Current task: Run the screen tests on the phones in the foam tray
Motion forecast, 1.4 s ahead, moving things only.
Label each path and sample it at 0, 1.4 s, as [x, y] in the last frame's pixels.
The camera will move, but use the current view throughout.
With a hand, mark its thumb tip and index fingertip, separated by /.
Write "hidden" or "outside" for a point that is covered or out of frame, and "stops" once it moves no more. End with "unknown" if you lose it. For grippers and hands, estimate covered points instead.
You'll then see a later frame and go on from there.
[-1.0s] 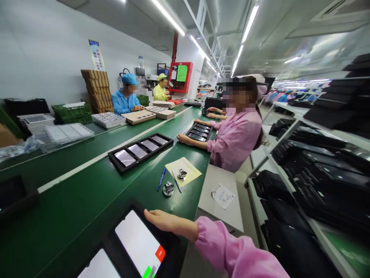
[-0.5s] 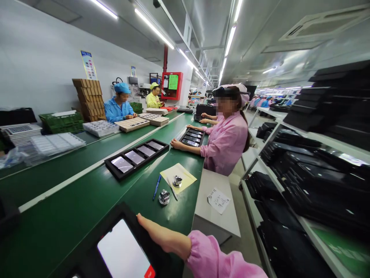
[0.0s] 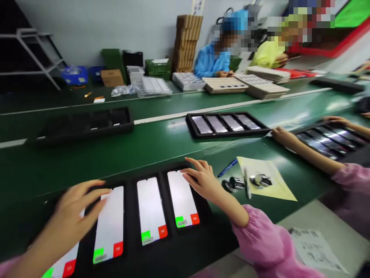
left hand: [109, 195]/[112, 189] [172, 225]/[175, 228]

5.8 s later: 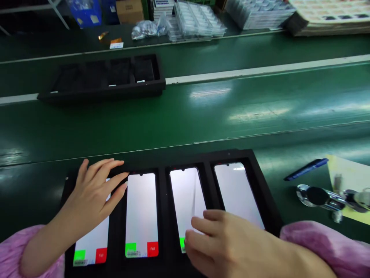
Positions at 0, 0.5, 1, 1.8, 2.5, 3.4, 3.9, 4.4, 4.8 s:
clear screen film with barcode label: [94, 239] [94, 239] [94, 239] [94, 239] [94, 239] [94, 239] [90, 229] [88, 221] [72, 169]
clear screen film with barcode label: [142, 215] [142, 215] [142, 215] [142, 215] hidden [135, 187] [139, 211] stops
clear screen film with barcode label: [190, 207] [183, 186] [180, 178] [190, 215] [188, 208] stops
left hand: [121, 185]/[125, 176] [126, 179]/[129, 176] [126, 179]/[127, 183] unknown
right hand: [191, 243]/[203, 252] [193, 177]/[192, 180] [193, 164]/[188, 160] [199, 209]/[195, 215] unknown

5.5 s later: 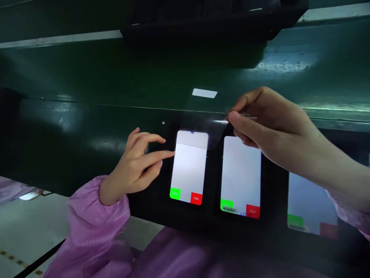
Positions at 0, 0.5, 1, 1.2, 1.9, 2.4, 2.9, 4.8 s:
clear screen film with barcode label: [202, 117] [192, 141] [197, 164] stops
left hand: [157, 157]/[172, 153] [156, 196]/[172, 188] [168, 215]/[178, 202] [212, 240]/[229, 230] [200, 231]/[220, 219] [225, 192]/[235, 170] [243, 179]/[240, 154] [237, 204]/[241, 177]
right hand: [226, 116]/[234, 116] [211, 149]/[212, 146] outside/[329, 251] outside/[349, 258] outside outside outside [364, 236]/[350, 199]

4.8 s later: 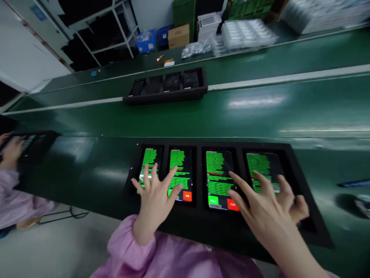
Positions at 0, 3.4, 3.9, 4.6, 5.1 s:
left hand: [175, 192]/[176, 173] [140, 196]/[143, 186] unknown
right hand: [233, 201]/[229, 182] [293, 226]/[276, 210] [293, 219]/[274, 209] [234, 197]/[227, 186] [234, 209]/[227, 199]

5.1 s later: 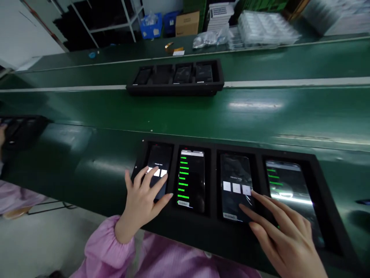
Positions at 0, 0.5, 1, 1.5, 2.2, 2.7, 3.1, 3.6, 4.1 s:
left hand: [163, 191]/[164, 178] [188, 201]/[184, 179] [186, 210]/[187, 194] [183, 208]/[185, 194] [182, 206]/[185, 193] [182, 206]/[185, 194] [192, 197]/[189, 181] [168, 204]/[162, 185] [154, 201]/[150, 185]
right hand: [253, 221]/[243, 208] [252, 220]/[241, 208] [252, 217]/[242, 208] [252, 217]/[242, 208] [259, 209]/[249, 193] [357, 253]/[328, 229] [341, 246]/[316, 225] [326, 244]/[312, 220] [313, 241]/[291, 221]

